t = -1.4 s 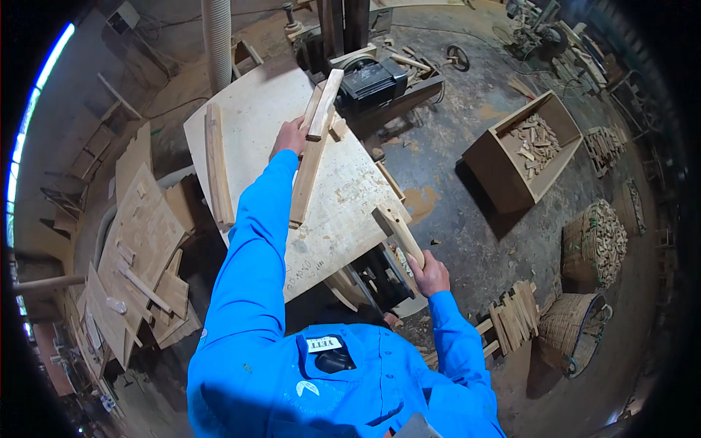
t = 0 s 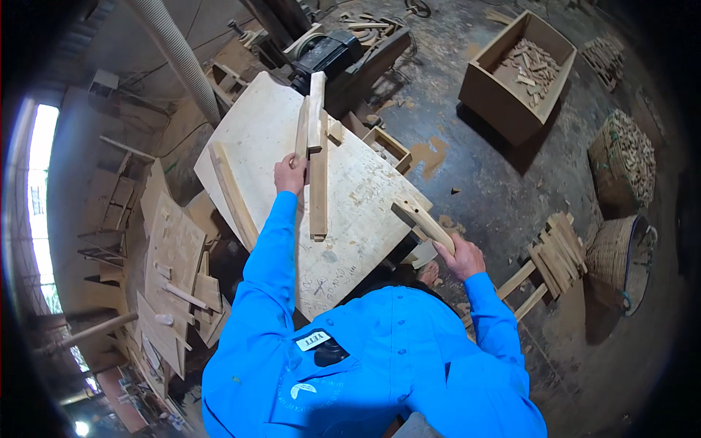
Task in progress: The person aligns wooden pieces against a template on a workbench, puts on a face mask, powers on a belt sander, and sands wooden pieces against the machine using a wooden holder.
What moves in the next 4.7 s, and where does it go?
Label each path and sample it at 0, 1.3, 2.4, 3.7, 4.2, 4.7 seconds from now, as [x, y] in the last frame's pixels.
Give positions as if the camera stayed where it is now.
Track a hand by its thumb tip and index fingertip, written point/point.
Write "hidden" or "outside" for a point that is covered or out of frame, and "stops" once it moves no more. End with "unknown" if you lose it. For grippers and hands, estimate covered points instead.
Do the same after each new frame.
short wooden slat: [301, 131] [304, 113] [297, 110] [305, 125] [305, 114] [305, 109]
left hand: [303, 159]/[291, 156] [306, 129]/[298, 124] [298, 120]/[291, 116] [305, 144]/[299, 141] [304, 130]/[299, 127] [306, 125]/[299, 118]

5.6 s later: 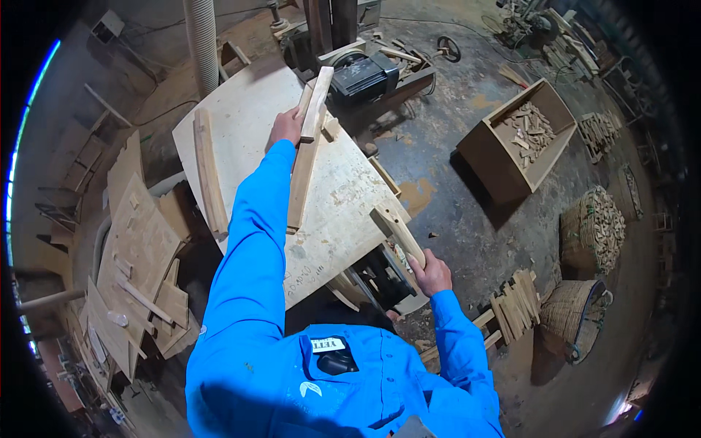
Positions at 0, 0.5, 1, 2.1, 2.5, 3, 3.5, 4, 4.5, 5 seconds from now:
left hand: [301, 114]/[297, 107] [302, 115]/[296, 107] [302, 114]/[296, 106] [301, 127]/[296, 128] [307, 118]/[303, 119] [308, 116]/[304, 115] [306, 112]/[302, 108] stops

